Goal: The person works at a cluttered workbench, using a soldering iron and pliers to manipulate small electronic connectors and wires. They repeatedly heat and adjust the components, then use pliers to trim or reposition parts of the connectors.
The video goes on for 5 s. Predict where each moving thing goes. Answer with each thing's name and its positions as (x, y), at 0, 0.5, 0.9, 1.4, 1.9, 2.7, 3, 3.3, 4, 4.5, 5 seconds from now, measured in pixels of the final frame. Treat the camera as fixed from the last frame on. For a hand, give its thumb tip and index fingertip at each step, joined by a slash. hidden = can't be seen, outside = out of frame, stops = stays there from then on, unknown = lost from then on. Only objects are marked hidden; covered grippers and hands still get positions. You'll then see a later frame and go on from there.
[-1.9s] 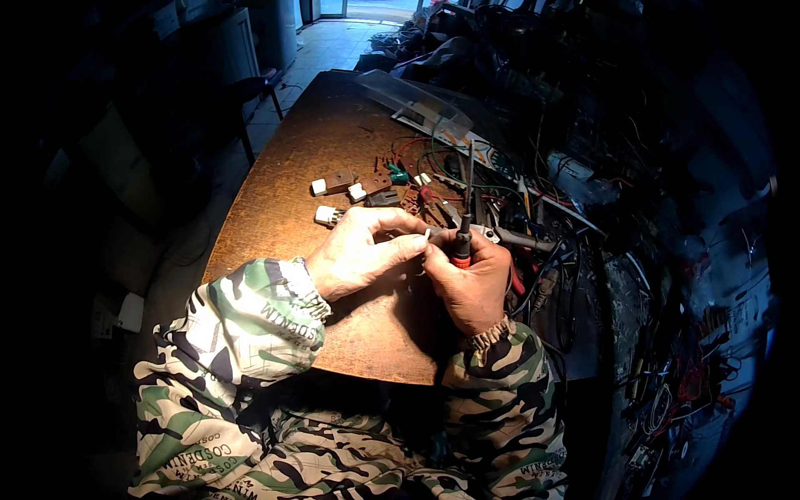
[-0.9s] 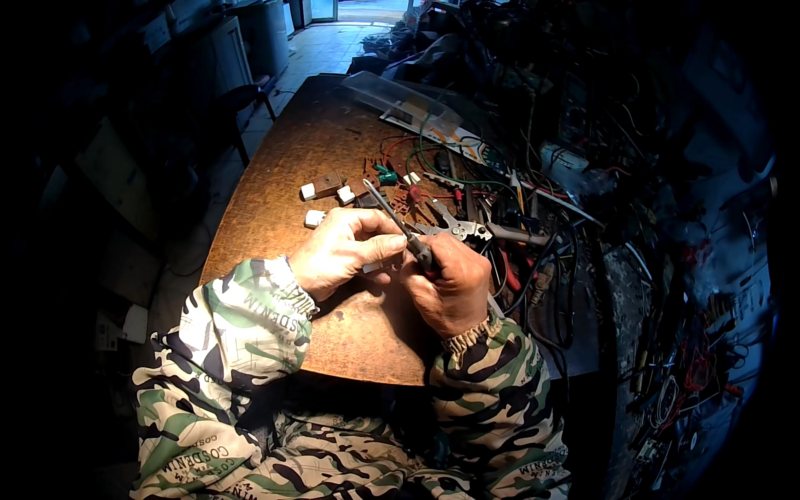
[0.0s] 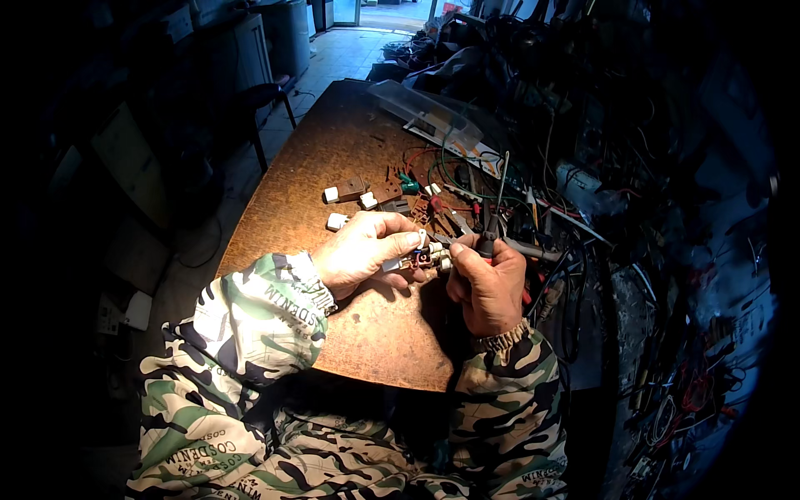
red and black screwdriver: (486, 244) (446, 268) (455, 268) (466, 254) (483, 247) (479, 252) (468, 255) (467, 256) (445, 253) (441, 258) (452, 258)
opened plug connector with black cord: (418, 259) (412, 265) (413, 264) (412, 264) (412, 266) (416, 257) (411, 255) (415, 256) (403, 246) (415, 250) (426, 254)
small white cord clamp: (422, 237) (423, 248) (425, 247) (429, 247) (431, 252) (432, 252) (429, 250) (433, 251) (422, 249) hidden hidden
left hand: (419, 234)/(425, 242) (413, 247)/(416, 249) (413, 245)/(414, 249) (421, 247)/(418, 249) (418, 252)/(421, 252) (411, 268)/(419, 237) (407, 266)/(412, 237) (412, 264)/(418, 242) (410, 251)/(411, 235) (411, 255)/(421, 252) (420, 260)/(429, 251)
right hand: (455, 244)/(455, 246) (438, 287)/(444, 277) (440, 281)/(444, 276) (441, 259)/(442, 244) (456, 244)/(454, 243) (454, 253)/(452, 249) (445, 255)/(445, 250) (447, 261)/(443, 255) (441, 270)/(442, 257) stops

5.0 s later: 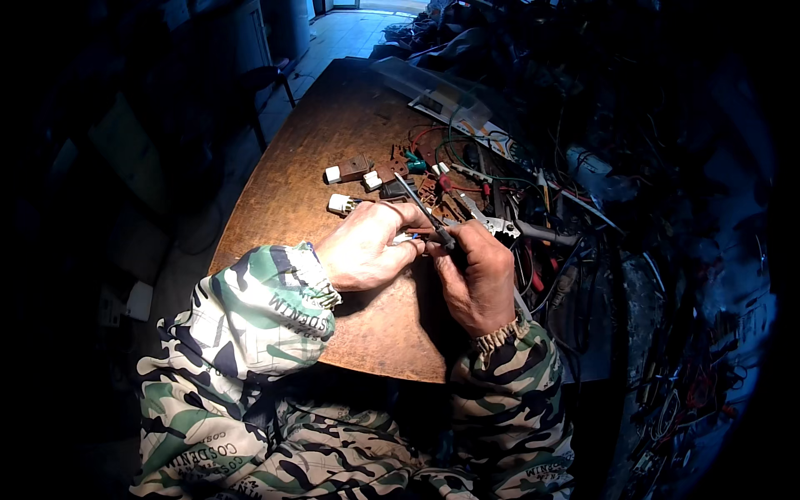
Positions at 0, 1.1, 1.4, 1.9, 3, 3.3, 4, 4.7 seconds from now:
red and black screwdriver: (446, 240) (423, 236) (413, 236) hidden (404, 183) (395, 186) (432, 185) (476, 205)
opened plug connector with black cord: (418, 236) (390, 235) (382, 235) (391, 234) (356, 224) (355, 220) (395, 225) (392, 230)
left hand: (411, 244)/(420, 232) (398, 252)/(400, 231) (394, 251)/(396, 234) (397, 245)/(392, 229) (367, 240)/(366, 226) (363, 237)/(364, 217) (399, 238)/(385, 228) (409, 241)/(401, 222)
right hand: (432, 251)/(433, 237) (416, 247)/(427, 235) (411, 248)/(421, 237) (393, 347)/(414, 343) (406, 201)/(428, 197) (404, 201)/(421, 195) (425, 211)/(433, 209) (459, 216)/(462, 211)

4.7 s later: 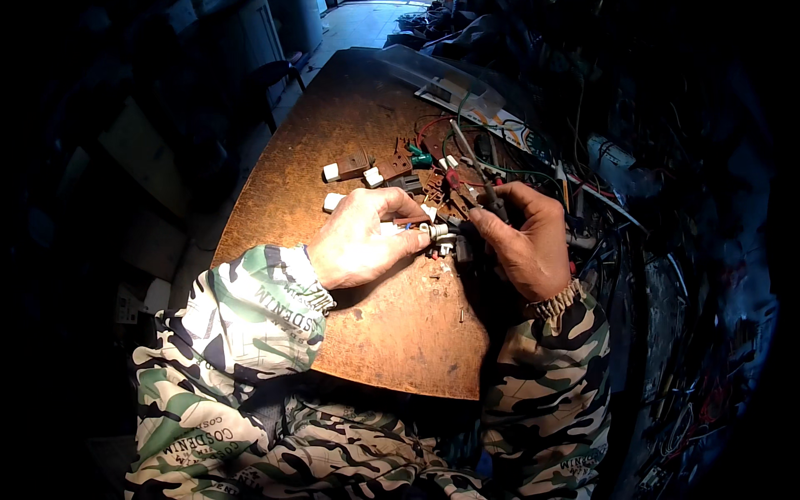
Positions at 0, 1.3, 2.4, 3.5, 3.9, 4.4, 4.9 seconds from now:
red and black screwdriver: (495, 205) (443, 275) (512, 220) (499, 245) (492, 248) (482, 249) (501, 228)
opened plug connector with black cord: (410, 227) (413, 219) (444, 244) (446, 252) (444, 253) (441, 251) (440, 238)
small white cord clamp: (431, 232) (437, 222) (450, 229) hidden hidden hidden hidden
left hand: (425, 239)/(420, 220) (426, 229)/(421, 215) (434, 255)/(439, 236) (434, 249)/(440, 242) (426, 250)/(435, 243) (436, 251)/(441, 231) (429, 244)/(447, 216)
right hand: (478, 217)/(481, 211) (447, 264)/(449, 262) (474, 235)/(465, 222) (464, 248)/(457, 227) (460, 249)/(449, 220) (470, 238)/(453, 203) (481, 228)/(467, 189)

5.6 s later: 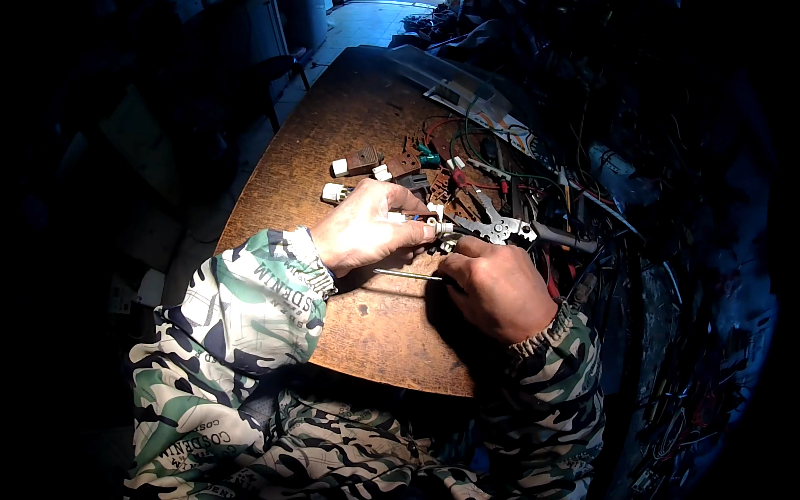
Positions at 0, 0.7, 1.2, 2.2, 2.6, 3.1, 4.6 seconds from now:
red and black screwdriver: (450, 280) (493, 237) (483, 235) (488, 227) (510, 225) (544, 222) (477, 271)
opened plug connector with black cord: (416, 221) (433, 224) (430, 224) (431, 226) (428, 221) (416, 217) (421, 220)
right hand: (453, 280)/(454, 277) (459, 238)/(459, 241) (454, 235)/(460, 234) (451, 229)/(457, 234) (499, 224)/(514, 184) (556, 242)/(593, 214) (466, 297)/(506, 273)

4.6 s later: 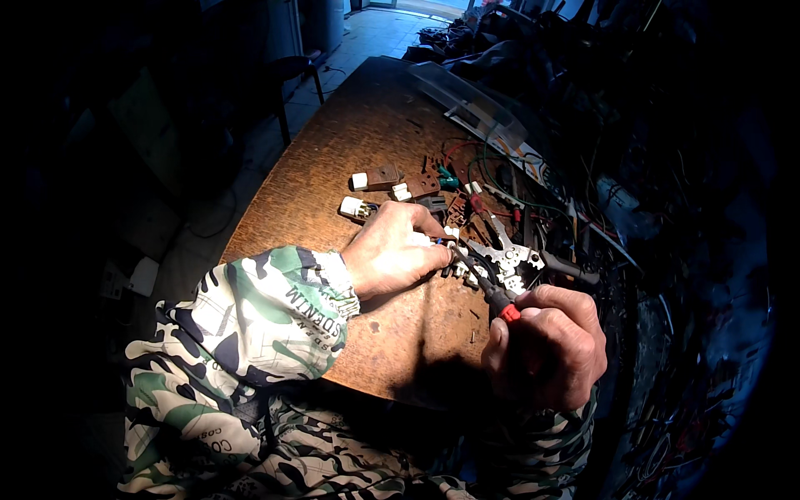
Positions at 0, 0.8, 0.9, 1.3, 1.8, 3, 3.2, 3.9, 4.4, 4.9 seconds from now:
red and black screwdriver: (499, 300) (517, 290) (514, 286) (506, 291) (511, 296) (506, 295) (512, 293) (516, 293) (517, 295) (502, 303)
right hand: (484, 322)/(528, 305) (506, 304)/(557, 279) (501, 305)/(555, 282) (500, 319)/(545, 287) (505, 321)/(542, 299) (487, 320)/(546, 297) (488, 313)/(551, 290) (493, 311)/(561, 290) (496, 312)/(556, 296) (500, 329)/(528, 309)

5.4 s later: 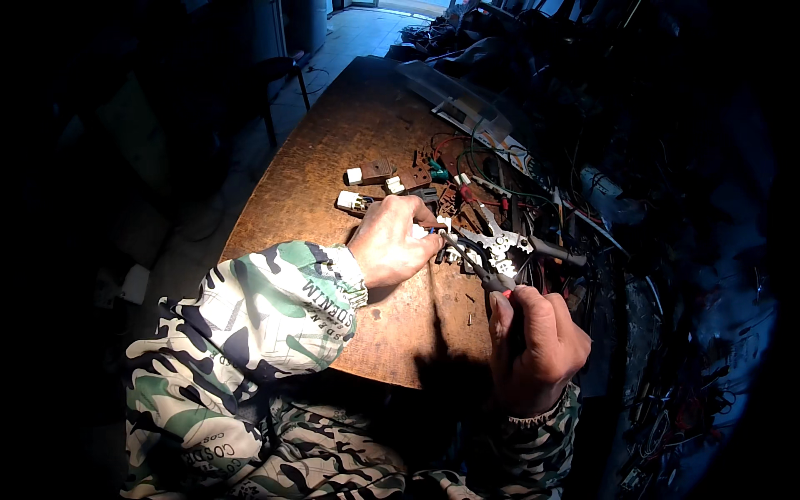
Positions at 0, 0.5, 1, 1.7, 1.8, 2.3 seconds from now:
red and black screwdriver: (495, 287) (500, 285) (497, 282) (499, 284) (501, 285) (576, 189)
right hand: (503, 303)/(517, 289) (504, 299)/(517, 287) (505, 295)/(519, 285) (499, 304)/(518, 284) (499, 307)/(519, 286) (579, 182)/(591, 179)

